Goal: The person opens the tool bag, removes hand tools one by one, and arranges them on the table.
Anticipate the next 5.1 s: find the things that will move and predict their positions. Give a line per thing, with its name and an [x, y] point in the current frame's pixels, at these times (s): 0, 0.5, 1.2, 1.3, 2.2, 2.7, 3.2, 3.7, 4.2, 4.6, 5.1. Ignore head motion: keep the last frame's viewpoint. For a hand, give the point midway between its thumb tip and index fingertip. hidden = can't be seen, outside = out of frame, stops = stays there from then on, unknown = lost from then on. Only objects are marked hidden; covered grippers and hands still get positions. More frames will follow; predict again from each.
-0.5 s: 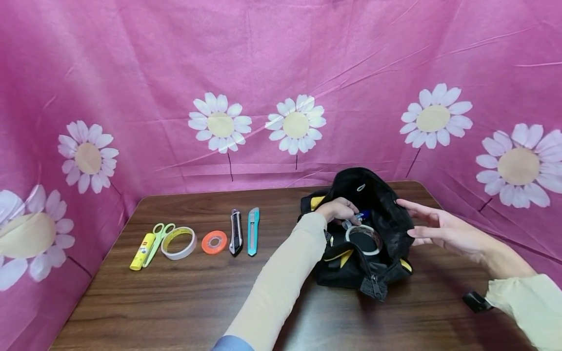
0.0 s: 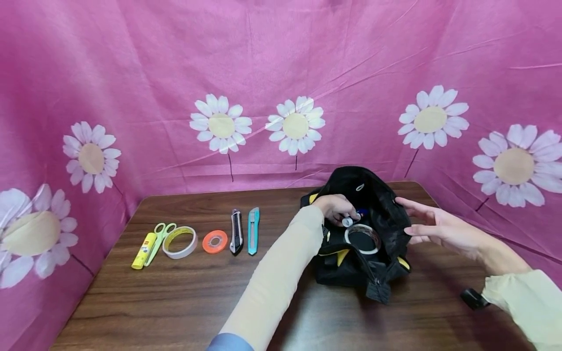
blue and white glue stick: [354, 218] [353, 201] [320, 161] [311, 164] [276, 207] [268, 221] [264, 226] [264, 229] [264, 230] [265, 231] [273, 227]
left hand: [365, 221] [366, 201] [328, 160] [320, 162] [283, 206] [274, 221] [271, 225] [270, 227] [268, 227] [269, 226] [273, 227]

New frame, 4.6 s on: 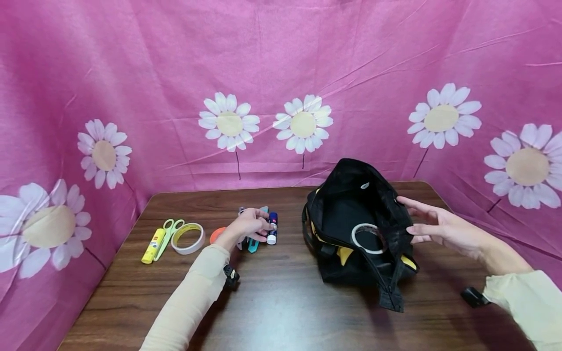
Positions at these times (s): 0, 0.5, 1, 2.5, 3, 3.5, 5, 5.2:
left hand: [276, 224] [280, 225] [291, 193] [395, 172] [380, 205] [375, 219] [367, 229] [367, 229]

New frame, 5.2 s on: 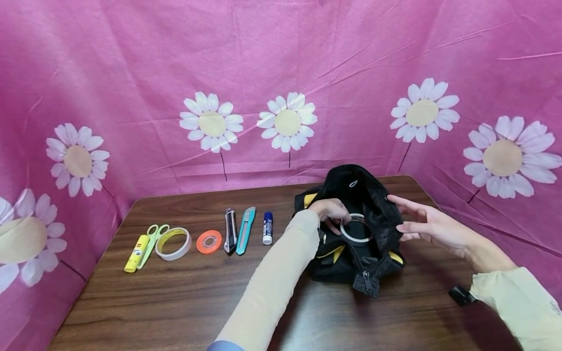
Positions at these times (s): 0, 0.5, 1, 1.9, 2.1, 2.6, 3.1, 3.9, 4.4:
white tape roll: [356, 228] [356, 228] [356, 227] [348, 195] [331, 185] [262, 174] [212, 190] [202, 210] [201, 214]
left hand: [354, 225] [353, 225] [353, 223] [349, 183] [333, 172] [260, 163] [207, 184] [197, 205] [197, 210]

